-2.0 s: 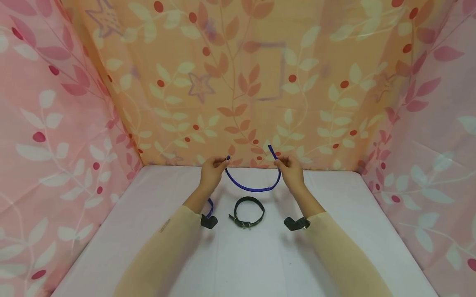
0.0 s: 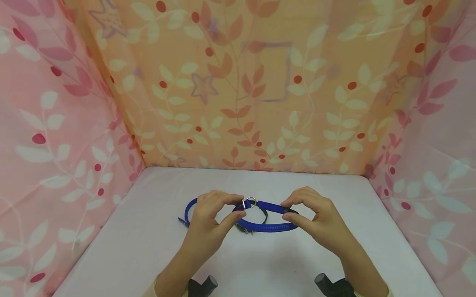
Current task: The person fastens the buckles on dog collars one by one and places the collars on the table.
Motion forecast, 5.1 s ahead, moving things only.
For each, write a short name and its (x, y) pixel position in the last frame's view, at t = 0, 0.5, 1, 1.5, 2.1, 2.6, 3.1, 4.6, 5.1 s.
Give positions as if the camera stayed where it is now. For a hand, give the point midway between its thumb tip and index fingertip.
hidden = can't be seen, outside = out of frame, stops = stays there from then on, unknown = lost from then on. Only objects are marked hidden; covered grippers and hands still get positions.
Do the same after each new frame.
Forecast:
blue dog collar: (266, 216) (268, 218) (270, 219) (269, 221) (267, 219) (265, 225) (266, 227) (267, 235) (264, 233)
left hand: (244, 209) (248, 211) (250, 213) (251, 212) (254, 213) (256, 217) (262, 223) (262, 224) (253, 215)
right hand: (283, 215) (281, 217) (281, 217) (281, 219) (279, 219) (274, 222) (271, 224) stops

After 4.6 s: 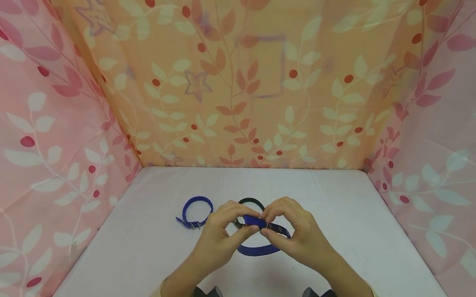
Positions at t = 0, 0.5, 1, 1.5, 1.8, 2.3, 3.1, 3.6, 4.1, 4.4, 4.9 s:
left hand: (258, 224) (248, 215) (246, 212) (249, 214) (259, 222) (262, 221) (257, 217) (256, 217) (257, 221) (259, 223) (255, 221)
right hand: (264, 228) (265, 227) (262, 227) (263, 226) (265, 222) (267, 217) (273, 214) (272, 217) (269, 223) (266, 228) (265, 224)

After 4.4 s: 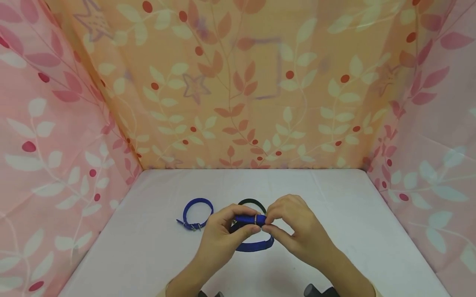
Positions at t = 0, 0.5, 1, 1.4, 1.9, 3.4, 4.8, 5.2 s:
blue dog collar: (253, 232) (257, 230) (261, 229) (260, 228) (263, 224) (254, 229) (247, 222) (245, 223)
left hand: (258, 223) (254, 221) (243, 215) (239, 207) (255, 219) (258, 219) (253, 218) (252, 216)
right hand: (264, 228) (264, 223) (264, 221) (266, 220) (270, 216) (263, 220) stops

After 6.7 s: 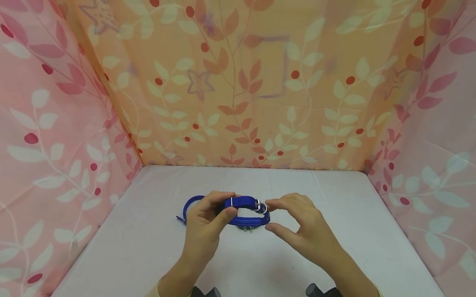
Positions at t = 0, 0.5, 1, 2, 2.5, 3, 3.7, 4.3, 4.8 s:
blue dog collar: (248, 211) (252, 208) (257, 203) (263, 201) (267, 201) (268, 199) (287, 196) (295, 207) (297, 209)
left hand: (235, 203) (233, 202) (231, 201) (243, 200) (248, 206) (246, 204) (269, 201) (280, 210) (284, 211)
right hand: (266, 218) (274, 213) (285, 206) (284, 210) (286, 211) (293, 201) (306, 201) (311, 212) (312, 213)

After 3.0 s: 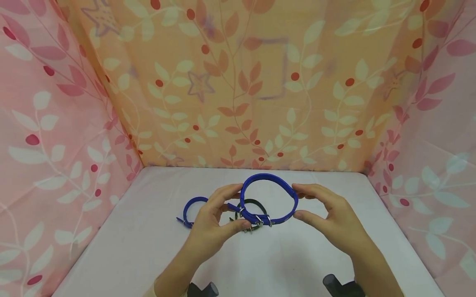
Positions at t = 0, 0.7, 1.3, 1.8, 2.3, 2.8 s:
blue dog collar: (268, 200) (287, 197) (295, 208) (297, 210) (300, 212) (300, 214)
left hand: (246, 204) (269, 201) (280, 211) (284, 212) (288, 214) (288, 216)
right hand: (293, 202) (306, 202) (311, 213) (312, 214) (314, 216) (315, 218)

